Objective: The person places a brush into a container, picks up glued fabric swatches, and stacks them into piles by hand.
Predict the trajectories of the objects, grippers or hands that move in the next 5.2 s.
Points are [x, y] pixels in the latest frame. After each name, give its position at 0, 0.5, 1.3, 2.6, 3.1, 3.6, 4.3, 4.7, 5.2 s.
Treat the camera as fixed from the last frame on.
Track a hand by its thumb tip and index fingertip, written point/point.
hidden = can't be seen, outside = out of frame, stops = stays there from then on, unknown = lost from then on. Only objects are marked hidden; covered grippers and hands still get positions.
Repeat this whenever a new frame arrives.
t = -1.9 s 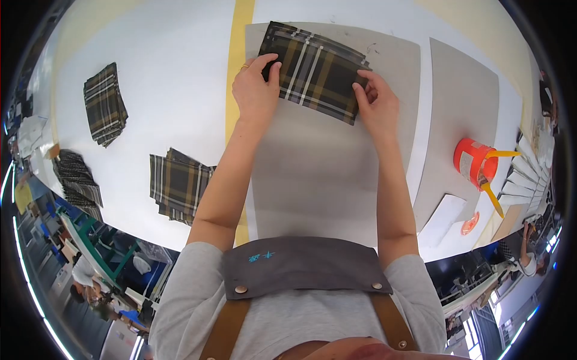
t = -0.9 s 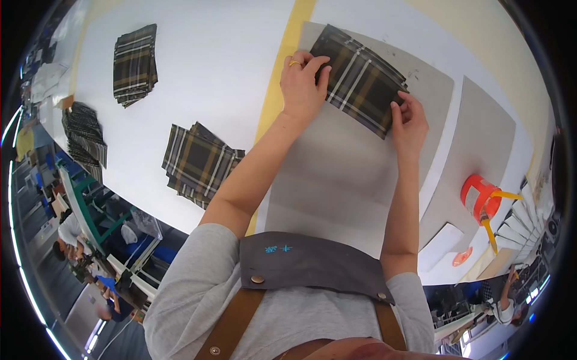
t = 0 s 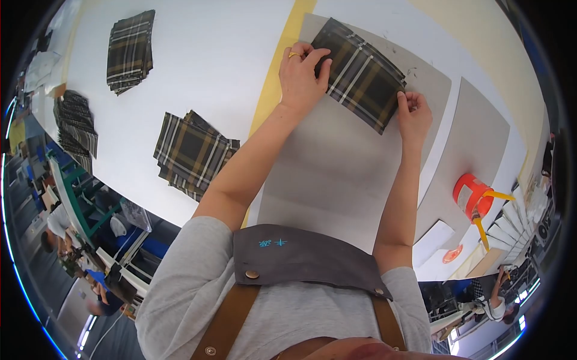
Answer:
dark plaid fabric swatch: [188, 148] [188, 148] [194, 150] [188, 180] [196, 173] [252, 138] [357, 113] [364, 92] [365, 94]
left hand: [328, 61]/[328, 54] [328, 61]/[329, 54] [193, 146]/[159, 141] [153, 175]/[155, 170] [151, 166]/[157, 162] [201, 132]/[185, 121] [316, 83]/[310, 70] [327, 69]/[328, 60] [328, 69]/[329, 61]
right hand: [400, 93]/[403, 98] [400, 93]/[410, 86] [358, 103]/[364, 87] [260, 184]/[265, 157] [231, 154]/[236, 134] [285, 138]/[291, 129] [398, 125]/[404, 110] [400, 104]/[415, 93] [398, 106]/[409, 99]

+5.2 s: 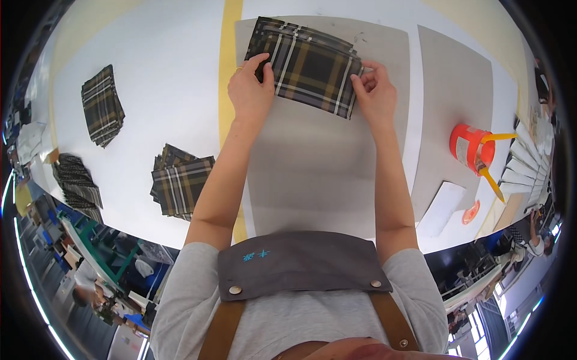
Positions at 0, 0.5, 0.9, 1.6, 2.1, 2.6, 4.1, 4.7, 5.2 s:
dark plaid fabric swatch: [311, 76] [308, 77] [291, 75] [293, 84] [293, 84] [293, 84] hidden hidden hidden
dark plaid fabric swatch: [186, 186] [186, 186] [186, 186] [186, 184] [217, 204] [214, 190] [314, 84] stops
left hand: [268, 66]/[267, 59] [267, 64]/[265, 57] [241, 84]/[225, 75] [159, 193]/[150, 192] [167, 194]/[170, 198] [167, 179]/[176, 184] [274, 59]/[273, 54] [273, 62]/[280, 54] [274, 67]/[280, 58]
right hand: [353, 77]/[363, 66] [353, 76]/[362, 64] [356, 72]/[360, 68] [228, 191]/[221, 167] [246, 176]/[241, 163] [250, 186]/[247, 174] [358, 88]/[358, 77] [355, 90]/[357, 77] [287, 93]/[288, 61]

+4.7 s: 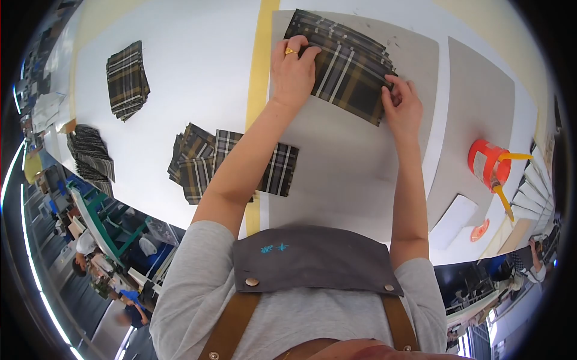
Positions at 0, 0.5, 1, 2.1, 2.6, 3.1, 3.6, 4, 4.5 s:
dark plaid fabric swatch: [347, 82] [343, 80] [335, 75] hidden hidden hidden hidden hidden hidden
dark plaid fabric swatch: [256, 163] [256, 163] [254, 162] [355, 100] [351, 89] stops
left hand: [309, 53]/[316, 47] [308, 60]/[315, 51] [229, 159]/[206, 148] [313, 79]/[305, 69] [313, 66]/[309, 58] [314, 67]/[309, 59] [316, 67]/[312, 61] [313, 67]/[310, 60] [311, 66]/[312, 58]
right hand: [385, 91]/[388, 79] [319, 86]/[323, 54] [319, 86]/[323, 55] [389, 110]/[392, 102] [383, 98]/[390, 82] [382, 100]/[388, 86] stops

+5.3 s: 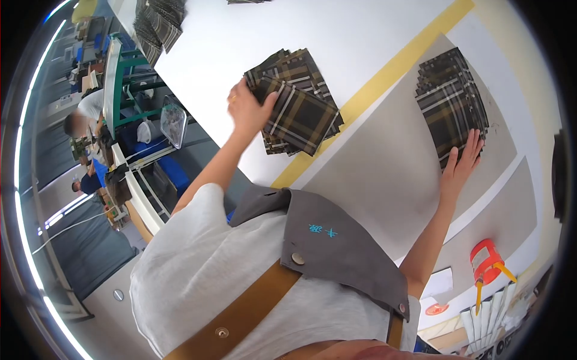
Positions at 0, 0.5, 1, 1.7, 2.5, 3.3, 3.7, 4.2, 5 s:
dark plaid fabric swatch: [296, 115] [333, 134] [449, 150] [451, 139] [452, 140] [453, 139] [456, 141] [452, 136] [452, 136]
left hand: [273, 95]/[243, 79] [323, 147]/[327, 136] [434, 116]/[430, 108] [436, 105]/[441, 98] [435, 105]/[440, 99] [434, 102]/[442, 93] [456, 147]/[467, 116] [452, 139]/[460, 106] [273, 82]/[267, 72]
right hand: [455, 145]/[470, 129] [392, 170]/[418, 142] [470, 177]/[470, 172] [469, 159]/[485, 159] [469, 159]/[484, 157] [469, 158]/[484, 157] [468, 159]/[485, 157] [449, 150]/[469, 136] [375, 163]/[384, 148]

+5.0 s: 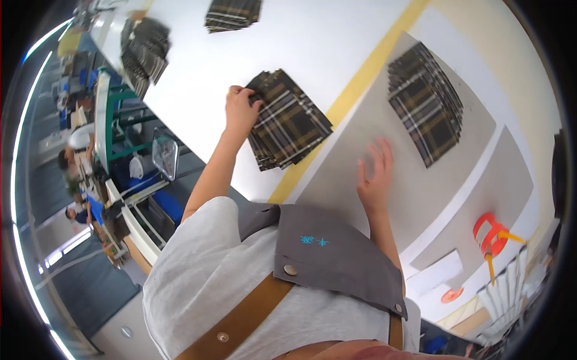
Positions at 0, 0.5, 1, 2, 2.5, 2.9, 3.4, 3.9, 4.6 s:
dark plaid fabric swatch: [288, 115] [365, 144] [317, 150] [430, 140] [428, 132] [428, 132] stops
left hand: [258, 103]/[252, 94] [346, 155]/[358, 140] [281, 131]/[278, 129] [415, 108]/[419, 88] [414, 102]/[417, 96] [416, 103]/[418, 97] [413, 101]/[416, 95] [412, 104]/[417, 97] [417, 137]/[422, 105]
right hand: [361, 161]/[367, 145] [369, 176]/[372, 150] [334, 175]/[331, 173] [453, 158]/[463, 149] [449, 152]/[452, 147] [448, 152]/[452, 145] [448, 151]/[453, 145] [446, 151]/[452, 146] [433, 144]/[445, 134]

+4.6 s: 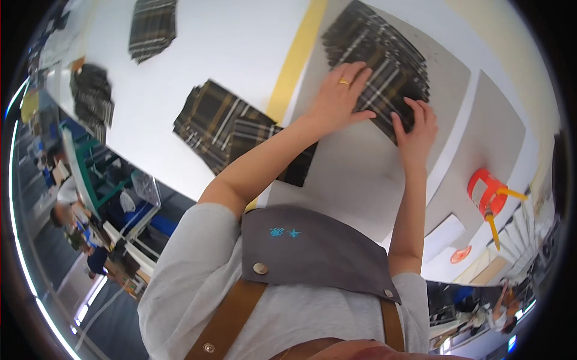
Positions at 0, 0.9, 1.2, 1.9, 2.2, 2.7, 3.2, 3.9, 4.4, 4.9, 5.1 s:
dark plaid fabric swatch: [273, 153] [295, 151] [382, 120] [388, 109] [387, 109] [388, 109] [389, 107] [387, 107] [379, 109] stops
dark plaid fabric swatch: [229, 119] [229, 119] [229, 119] [229, 119] [229, 119] [229, 119] [229, 119] [229, 119] [233, 121] [240, 133] [249, 148]
left hand: [373, 110]/[369, 72] [257, 138]/[252, 130] [351, 94]/[350, 76] [363, 80]/[364, 70] [364, 80]/[363, 70] [364, 79]/[363, 70] [364, 83]/[365, 73] [373, 124]/[372, 97] [206, 113]/[190, 103] [208, 133]/[208, 109] [221, 184]/[237, 160]
right hand: [396, 113]/[408, 98] [339, 159]/[347, 147] [419, 141]/[432, 130] [419, 124]/[423, 116] [418, 123]/[421, 116] [419, 123]/[421, 117] [419, 124]/[422, 117] [417, 123]/[421, 116] [391, 127]/[393, 117] [264, 148]/[278, 106] [277, 164]/[294, 110]

